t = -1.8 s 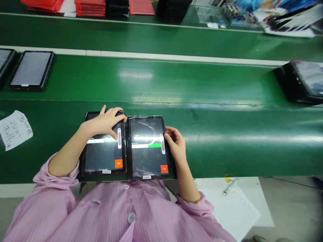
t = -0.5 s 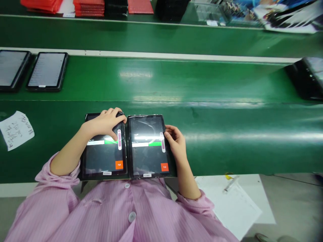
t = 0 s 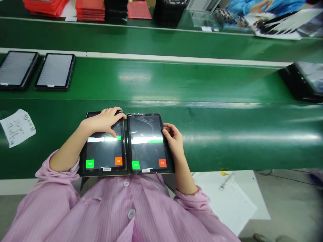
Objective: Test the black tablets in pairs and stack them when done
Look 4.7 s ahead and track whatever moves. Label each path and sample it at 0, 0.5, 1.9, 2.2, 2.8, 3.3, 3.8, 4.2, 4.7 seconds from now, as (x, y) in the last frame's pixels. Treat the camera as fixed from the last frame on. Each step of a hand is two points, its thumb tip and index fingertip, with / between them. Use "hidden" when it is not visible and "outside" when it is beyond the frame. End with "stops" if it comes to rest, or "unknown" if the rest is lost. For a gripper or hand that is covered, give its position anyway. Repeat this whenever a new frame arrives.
black tablet: (104, 146) (107, 145) (107, 145) (107, 145) (107, 145) (107, 145) (96, 142) (120, 117) hidden
black tablet: (147, 143) (146, 140) (148, 143) (148, 143) (148, 143) (149, 145) (131, 145) (100, 144) (133, 139)
left hand: (116, 136)/(124, 119) (93, 158)/(93, 128) (128, 130)/(125, 117) (127, 132)/(126, 117) (127, 132)/(126, 117) (127, 128)/(127, 113) (68, 119)/(80, 106) (65, 130)/(81, 118) (105, 124)/(107, 113)
right hand: (163, 129)/(163, 125) (140, 183)/(136, 168) (161, 124)/(161, 120) (161, 124)/(162, 120) (164, 127)/(162, 125) (165, 130)/(155, 129) (146, 128)/(140, 124) (112, 129)/(118, 120) (167, 153)/(162, 156)

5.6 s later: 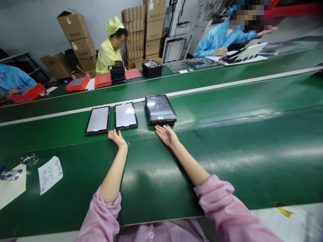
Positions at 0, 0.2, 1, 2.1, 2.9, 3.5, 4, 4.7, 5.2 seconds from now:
black tablet: (160, 108) (207, 106) stops
black tablet: (98, 120) (98, 120) (109, 118) (122, 164) stops
black tablet: (126, 115) (126, 115) (132, 113) (165, 162) (167, 166) stops
left hand: (115, 131)/(110, 128) (109, 128)/(107, 126) (104, 130)/(110, 130) (127, 207)/(127, 198) (110, 190)/(112, 173) (108, 170)/(99, 154) (106, 164)/(98, 154) (110, 160)/(101, 151) (115, 143)/(116, 136)
right hand: (162, 126)/(165, 127) (150, 129)/(148, 129) (142, 122)/(143, 125) (186, 194)/(193, 198) (176, 180)/(170, 168) (165, 184)/(159, 174) (174, 177)/(169, 169) (168, 172)/(165, 163) (174, 139)/(168, 134)

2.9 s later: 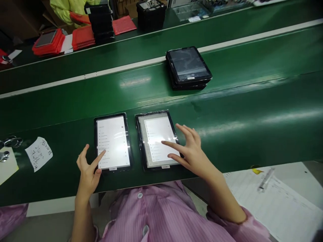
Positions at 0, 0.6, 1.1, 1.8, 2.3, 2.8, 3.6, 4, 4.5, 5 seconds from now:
left hand: (99, 167)/(102, 150) (98, 148)/(86, 132) (95, 142)/(85, 132) (99, 138)/(90, 129) (102, 121)/(104, 112) (121, 134)/(125, 129) (119, 128)/(118, 119) (119, 103)/(128, 111) (124, 114)/(128, 106) (125, 109)/(130, 113)
right hand: (167, 151)/(161, 142) (156, 155)/(150, 147) (164, 149)/(161, 142) (159, 145)/(157, 136) (169, 112)/(163, 106) (165, 117)/(158, 121) (172, 111)/(162, 115) (176, 108)/(164, 112) stops

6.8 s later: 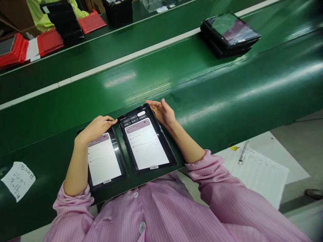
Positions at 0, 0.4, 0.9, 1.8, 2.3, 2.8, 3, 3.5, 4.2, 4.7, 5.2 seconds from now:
left hand: (114, 120)/(119, 122) (107, 124)/(110, 116) (103, 129)/(104, 115) (107, 138)/(107, 118) (110, 145)/(107, 118) (111, 142)/(115, 133) (111, 143)/(115, 133) (112, 142)/(114, 130) (111, 141)/(113, 123) (105, 134)/(105, 122) (105, 130)/(105, 121)
right hand: (162, 97)/(148, 104) (153, 108)/(143, 110) (150, 109)/(145, 104) (149, 122)/(150, 105) (154, 126)/(155, 116) (154, 126)/(154, 121) (154, 126)/(154, 121) (154, 126)/(152, 117) stops

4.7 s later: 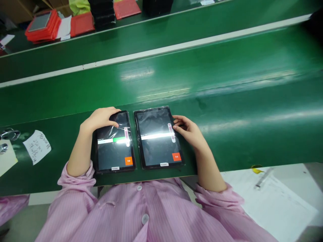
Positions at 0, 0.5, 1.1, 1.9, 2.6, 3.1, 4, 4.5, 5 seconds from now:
left hand: (120, 123)/(121, 112) (121, 120)/(122, 111) (123, 123)/(123, 111) (128, 124)/(122, 113) (126, 110)/(121, 114) (102, 137)/(104, 119) (128, 132)/(130, 116) (132, 126)/(129, 119) (132, 124)/(130, 118)
right hand: (172, 126)/(171, 118) (172, 126)/(171, 118) (172, 126)/(171, 118) (173, 126)/(172, 118) (172, 126)/(172, 118) (175, 135)/(170, 130) (171, 145)/(160, 141) (172, 116)/(169, 112) (171, 117)/(170, 114)

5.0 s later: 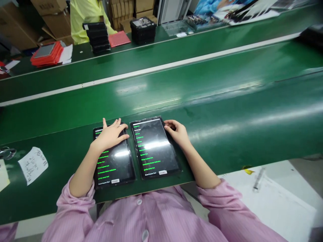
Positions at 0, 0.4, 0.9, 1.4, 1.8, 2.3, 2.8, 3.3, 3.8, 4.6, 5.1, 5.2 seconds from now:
black tablet: (154, 147) (154, 147) (155, 147) (155, 148) (153, 148) (155, 150) (115, 157) (113, 155) (132, 143) (133, 138) stops
left hand: (129, 135)/(128, 129) (130, 137)/(129, 130) (131, 139)/(131, 130) (130, 139)/(131, 131) (133, 143)/(130, 132) (117, 126)/(118, 116) (79, 140)/(93, 122) (78, 137)/(91, 123) (105, 120)/(110, 110) (153, 169)/(173, 164) (162, 187)/(175, 189) (162, 187)/(172, 188)
right hand: (165, 127)/(164, 123) (165, 126)/(164, 124) (165, 127)/(164, 124) (168, 133)/(166, 131) (168, 132)/(163, 131) (166, 135)/(162, 130) (131, 138)/(128, 132) (134, 134)/(131, 122) (146, 119)/(145, 108) (152, 115)/(147, 108) stops

